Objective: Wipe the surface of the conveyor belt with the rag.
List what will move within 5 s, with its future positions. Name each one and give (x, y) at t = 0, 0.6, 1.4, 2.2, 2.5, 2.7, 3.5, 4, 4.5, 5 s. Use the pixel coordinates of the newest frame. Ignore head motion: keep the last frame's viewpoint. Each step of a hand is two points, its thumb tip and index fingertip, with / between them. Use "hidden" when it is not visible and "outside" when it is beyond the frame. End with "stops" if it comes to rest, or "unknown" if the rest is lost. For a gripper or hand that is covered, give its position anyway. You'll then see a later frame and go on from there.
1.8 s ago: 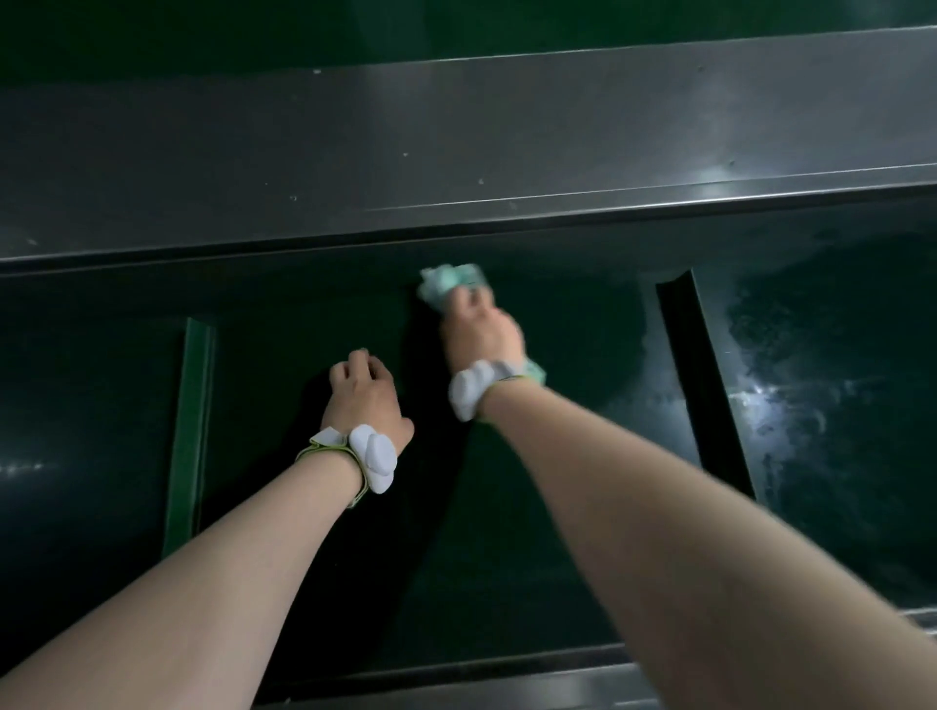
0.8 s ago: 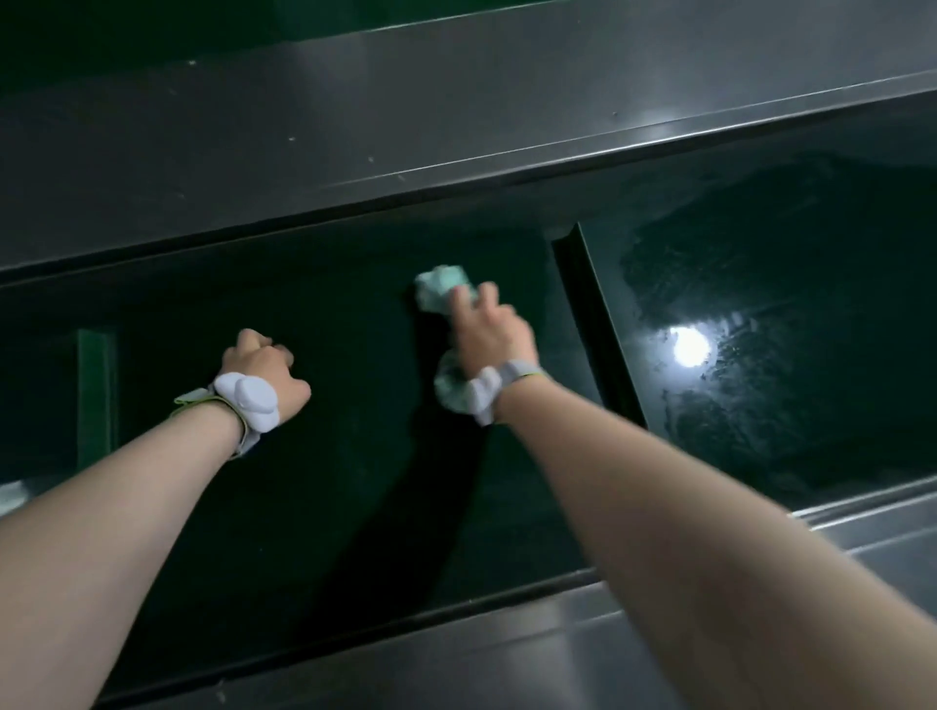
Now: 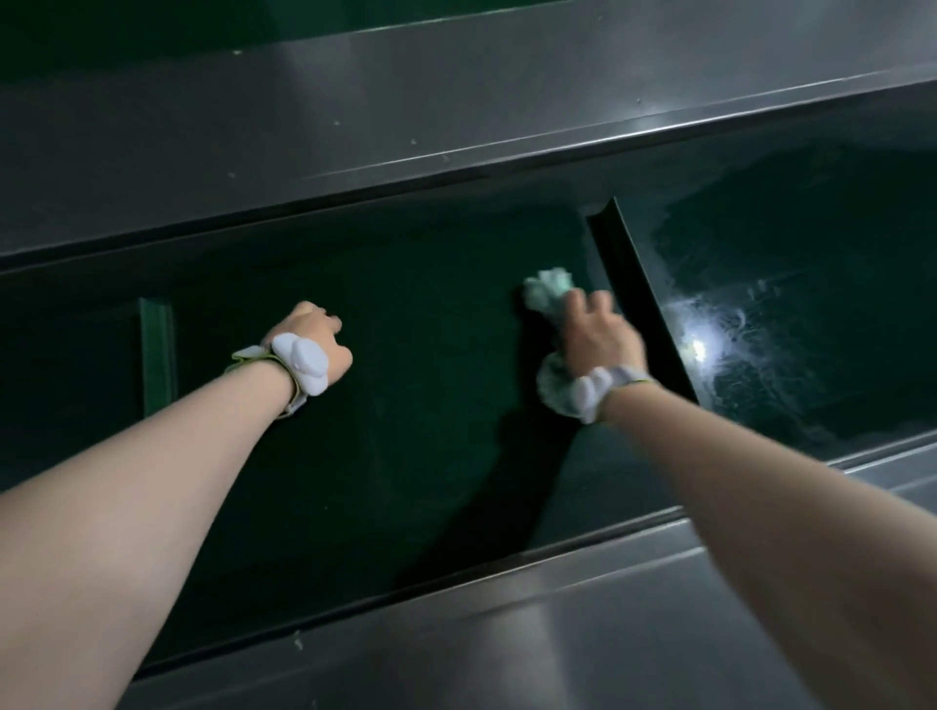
light green rag: (553, 329) (302, 453) (209, 317) (198, 380) (205, 534) (215, 555) (295, 524) (617, 440) (454, 486) (618, 391)
left hand: (328, 350)/(329, 323) (147, 398)/(131, 397) (147, 389)/(151, 406) (123, 402)/(131, 404) (128, 426)/(130, 409) (142, 441)/(143, 422) (198, 511)/(219, 465) (277, 493)/(284, 448) (356, 453)/(357, 413) (414, 417)/(400, 394)
right hand: (585, 322)/(581, 302) (304, 472)/(293, 445) (211, 292)/(212, 281) (216, 379)/(214, 358) (203, 557)/(209, 509) (233, 560)/(229, 517) (319, 534)/(311, 501) (640, 437)/(643, 417) (482, 480)/(473, 450) (636, 404)/(636, 370)

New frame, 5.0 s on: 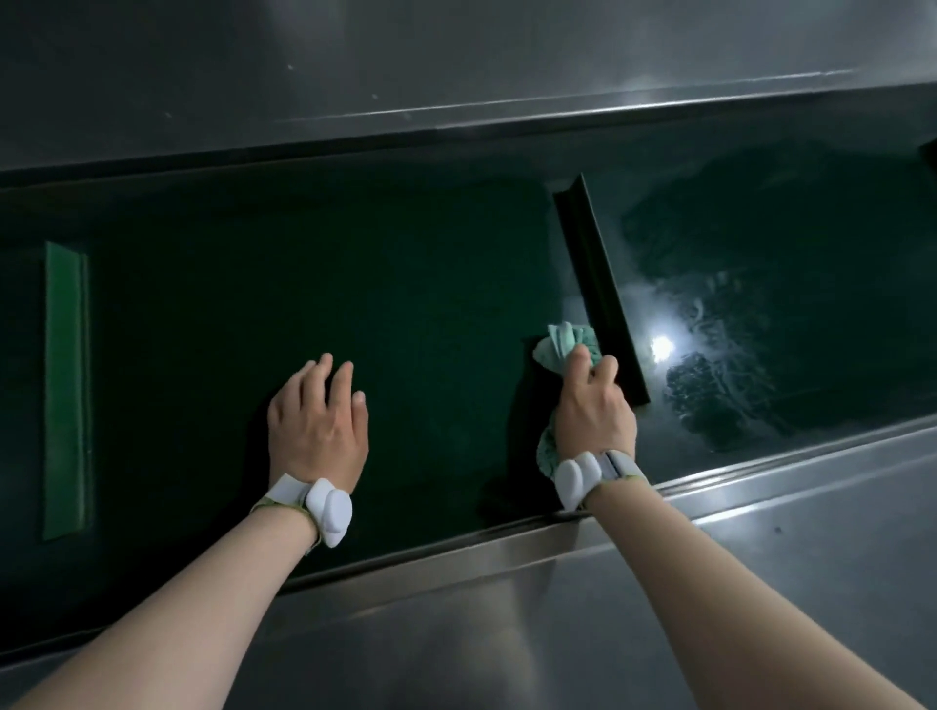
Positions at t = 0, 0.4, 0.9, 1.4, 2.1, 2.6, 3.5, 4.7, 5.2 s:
light green rag: (567, 381) (550, 254) (549, 323) (537, 261) (388, 200) (478, 191) (393, 328) (339, 327) (264, 354)
left hand: (349, 395)/(337, 370) (355, 390)/(336, 371) (381, 305)/(365, 286) (381, 306)/(362, 285) (385, 316)/(363, 284) (383, 314)/(363, 290) (293, 321)/(287, 292) (31, 351)/(47, 358) (28, 349)/(43, 351)
right hand: (584, 395)/(586, 360) (568, 264)/(571, 235) (571, 332)/(572, 304) (556, 262)/(560, 239) (382, 214)/(377, 192) (476, 202)/(475, 182) (408, 339)/(398, 308) (334, 339)/(344, 322) (279, 343)/(293, 327)

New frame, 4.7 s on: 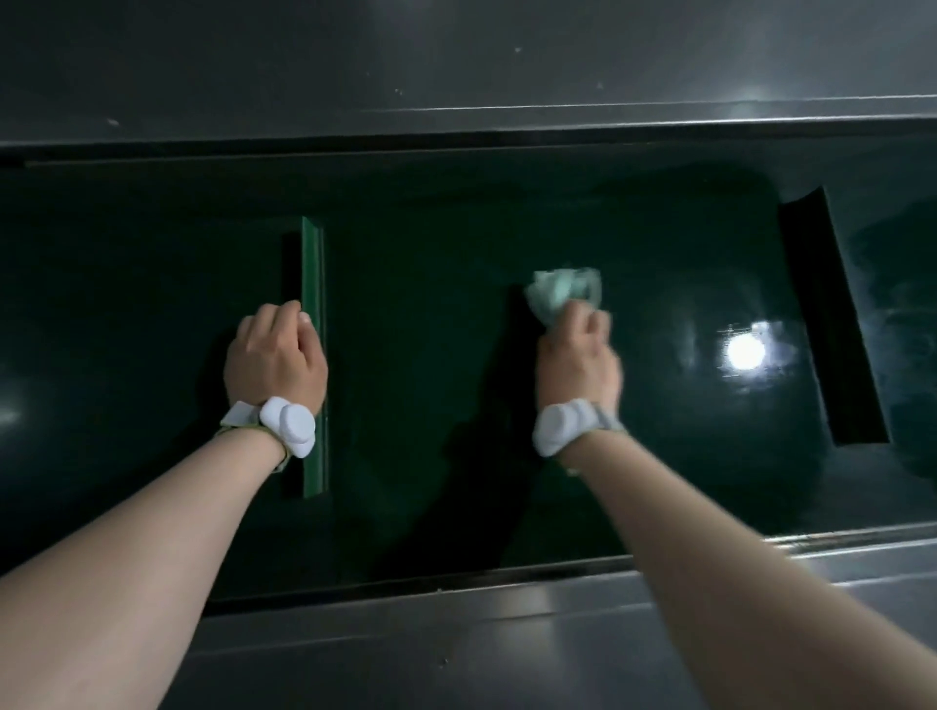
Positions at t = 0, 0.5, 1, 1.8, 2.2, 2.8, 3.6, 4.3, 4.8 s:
light green rag: (565, 322) (489, 341) (356, 205) (571, 187) (460, 359) (527, 386) (531, 415) (655, 403) (693, 442)
left hand: (294, 317)/(294, 323) (289, 315)/(289, 316) (305, 328)/(303, 326) (307, 329)/(305, 329) (307, 331)/(293, 316) (399, 376)/(405, 332) (457, 392)/(451, 360) (512, 404)/(484, 373) (677, 448)/(652, 451)
right hand: (560, 334)/(570, 317) (508, 332)/(520, 317) (365, 215)/(361, 193) (580, 199)/(585, 172) (483, 368)/(476, 333) (546, 420)/(547, 380) (552, 449)/(549, 409) (657, 411)/(670, 390) (701, 417)/(710, 421)

